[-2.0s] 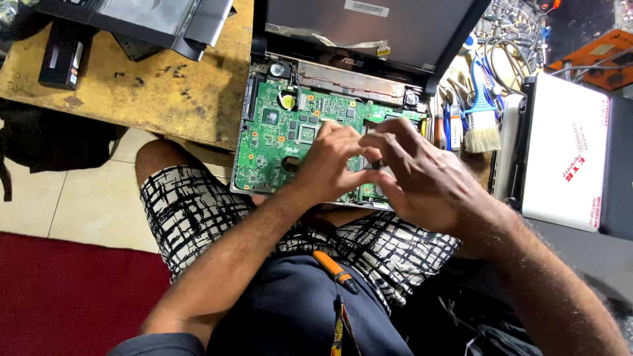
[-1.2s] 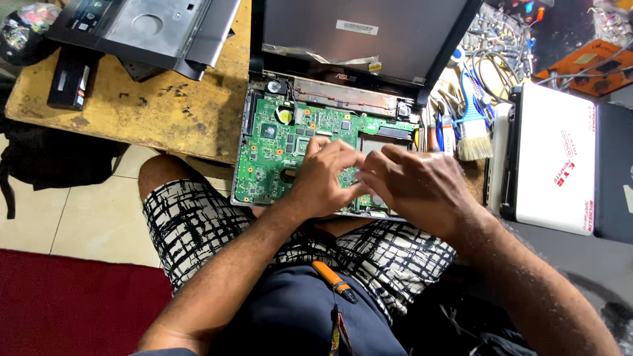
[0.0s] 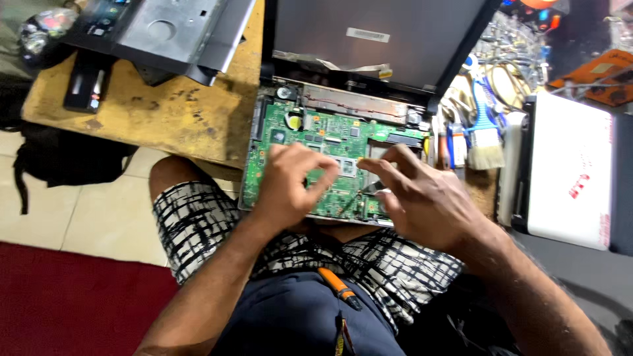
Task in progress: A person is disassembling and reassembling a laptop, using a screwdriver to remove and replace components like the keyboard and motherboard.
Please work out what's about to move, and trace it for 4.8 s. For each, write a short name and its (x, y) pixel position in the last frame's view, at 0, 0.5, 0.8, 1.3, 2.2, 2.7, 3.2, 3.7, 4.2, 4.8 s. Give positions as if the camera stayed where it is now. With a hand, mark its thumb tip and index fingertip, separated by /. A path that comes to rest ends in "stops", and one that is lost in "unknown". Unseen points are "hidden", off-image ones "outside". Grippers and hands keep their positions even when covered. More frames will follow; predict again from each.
silver and black screwdriver: (376, 186) (378, 187) (376, 189) (383, 183) (388, 181) (355, 175) (338, 177) (346, 172) hidden hidden
left hand: (339, 174)/(336, 167) (200, 123)/(196, 121) (198, 117)/(197, 113) (215, 128)/(222, 135) (334, 188)/(336, 186) (322, 185)/(331, 184) (315, 186)/(329, 185) (352, 178)/(344, 164) (354, 182)/(344, 161) (348, 185)/(339, 163)
right hand: (379, 193)/(363, 169) (382, 191)/(380, 175) (383, 193)/(388, 183) (383, 193)/(377, 161) (390, 191)/(407, 171) (354, 182)/(357, 170) (347, 179)/(346, 180) (332, 179)/(341, 159) (338, 177)/(344, 165) (337, 170)/(340, 164)

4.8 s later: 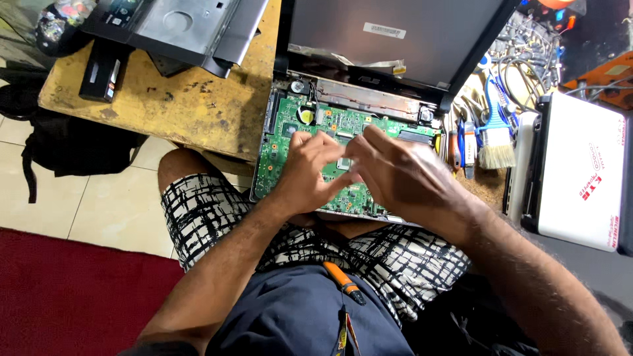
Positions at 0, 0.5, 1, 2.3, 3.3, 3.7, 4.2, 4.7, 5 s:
silver and black screwdriver: hidden hidden (355, 160) (367, 166) (417, 199) (414, 203) (387, 200) (382, 199) (379, 198)
left hand: (360, 179)/(350, 157) (349, 174)/(352, 152) (215, 120)/(211, 112) (332, 185)/(329, 188) (348, 204)/(346, 204) (353, 210)/(347, 206) (344, 212)/(355, 203) (344, 212)/(353, 204) (358, 216)/(356, 187)
right hand: (351, 163)/(354, 157) (353, 167)/(359, 160) (352, 166)/(351, 151) (362, 170)/(357, 148) (404, 203)/(415, 194) (401, 210)/(409, 200) (388, 202)/(384, 200) (380, 199)/(360, 206) (367, 202)/(356, 188)

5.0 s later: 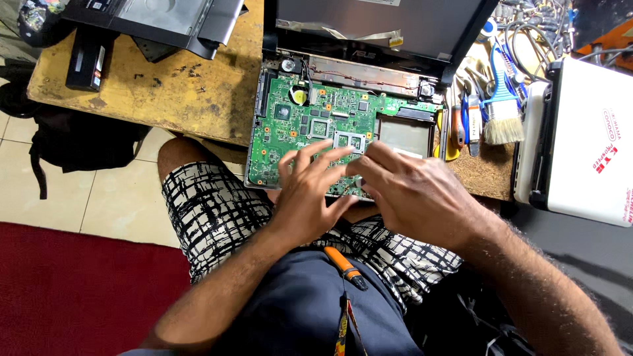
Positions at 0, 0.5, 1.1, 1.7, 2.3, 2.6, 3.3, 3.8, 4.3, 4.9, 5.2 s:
silver and black screwdriver: (375, 179) (369, 178) hidden hidden hidden (365, 184) (374, 174) (448, 172) (460, 183) (423, 180) (410, 181)
left hand: (356, 199)/(353, 169) (368, 187)/(366, 165) (375, 206)/(367, 172) (364, 186)/(364, 169) (357, 187)/(358, 169) (243, 115)/(243, 116) (182, 76)/(184, 79) (376, 170)/(371, 171) (388, 182)/(382, 178) (372, 189)/(385, 183) (373, 188)/(382, 187)
right hand: (364, 184)/(351, 170) (355, 189)/(353, 161) (362, 181)/(372, 174) (352, 188)/(347, 164) (364, 179)/(365, 176) (363, 191)/(347, 164) (378, 183)/(370, 156) (441, 176)/(480, 163) (457, 190)/(493, 183) (426, 185)/(423, 171) (415, 182)/(410, 175)

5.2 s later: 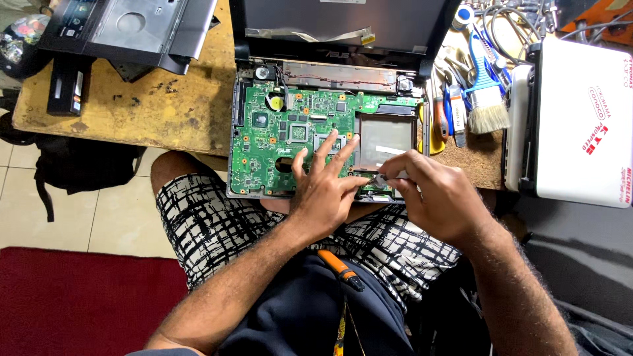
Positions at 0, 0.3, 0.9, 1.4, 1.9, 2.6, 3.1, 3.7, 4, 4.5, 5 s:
silver and black screwdriver: (386, 179) (381, 180) hidden hidden (391, 175) (383, 173) (389, 182) (383, 180) (414, 178) (452, 193) (452, 193)
left hand: (356, 188)/(365, 187) (355, 187)/(365, 185) (388, 183)/(381, 164) (389, 184)/(385, 165) (386, 182)/(385, 168) (313, 143)/(320, 136) (194, 118)/(191, 111) (247, 130)/(254, 138) (365, 189)/(361, 183) (384, 188)/(383, 186) (384, 190)/(384, 187)
right hand: (391, 180)/(385, 173) (381, 183)/(381, 177) (380, 171)/(386, 163) (380, 181)/(390, 165) (377, 183)/(387, 160) (382, 173)/(381, 157) (382, 191)/(379, 152) (383, 180)/(380, 156) (410, 185)/(425, 162) (449, 194)/(473, 186) (447, 194)/(472, 187)

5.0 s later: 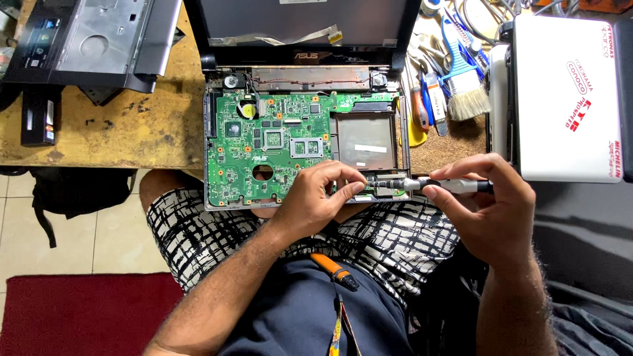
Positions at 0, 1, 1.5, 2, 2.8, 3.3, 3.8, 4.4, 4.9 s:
silver and black screwdriver: (430, 185) (411, 184) (388, 182) (399, 177) (396, 178) (397, 179) (402, 179) (397, 184) (397, 185)
left hand: (363, 188)/(362, 185) (365, 195)/(378, 187) (366, 195)/(377, 185) (373, 183)/(383, 162) (392, 187)/(396, 171) (393, 188)/(401, 166) (397, 193)/(401, 171) (336, 201)/(334, 170) (260, 203)/(242, 161)
right hand: (425, 187)/(448, 177) (409, 192)/(423, 188) (415, 184)/(398, 191) (398, 186)/(391, 165) (396, 183)/(384, 165) (397, 184)/(385, 167) (397, 180)/(392, 161) (388, 186)/(396, 168) (394, 199)/(390, 163)

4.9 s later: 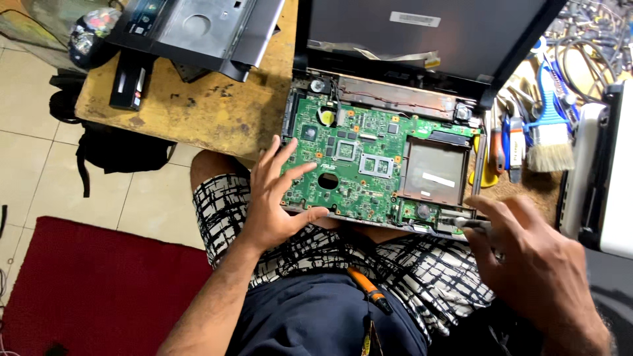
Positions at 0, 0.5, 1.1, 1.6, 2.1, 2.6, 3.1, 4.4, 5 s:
silver and black screwdriver: (471, 224) (468, 222) (467, 224) (484, 217) (479, 190) (475, 189) (467, 184) (480, 190) (440, 214)
grey laptop palm rest cover: (200, 28) (200, 28) (200, 28) (200, 28) (200, 28) (200, 28) (200, 28) outside (212, 13)
left hand: (326, 211)/(316, 165) (327, 220)/(315, 163) (329, 218)/(314, 164) (336, 221)/(321, 169) (329, 222)/(317, 170) (226, 114)/(225, 97) (241, 118)/(238, 97) (217, 25)/(229, 39) (311, 157)/(289, 134)
right hand: (464, 237)/(468, 201) (467, 235)/(467, 203) (468, 230)/(476, 226) (485, 218)/(497, 218) (487, 219)/(496, 200) (475, 206)/(479, 185) (463, 198)/(470, 181) (475, 207)/(477, 188) (398, 204)/(394, 166)

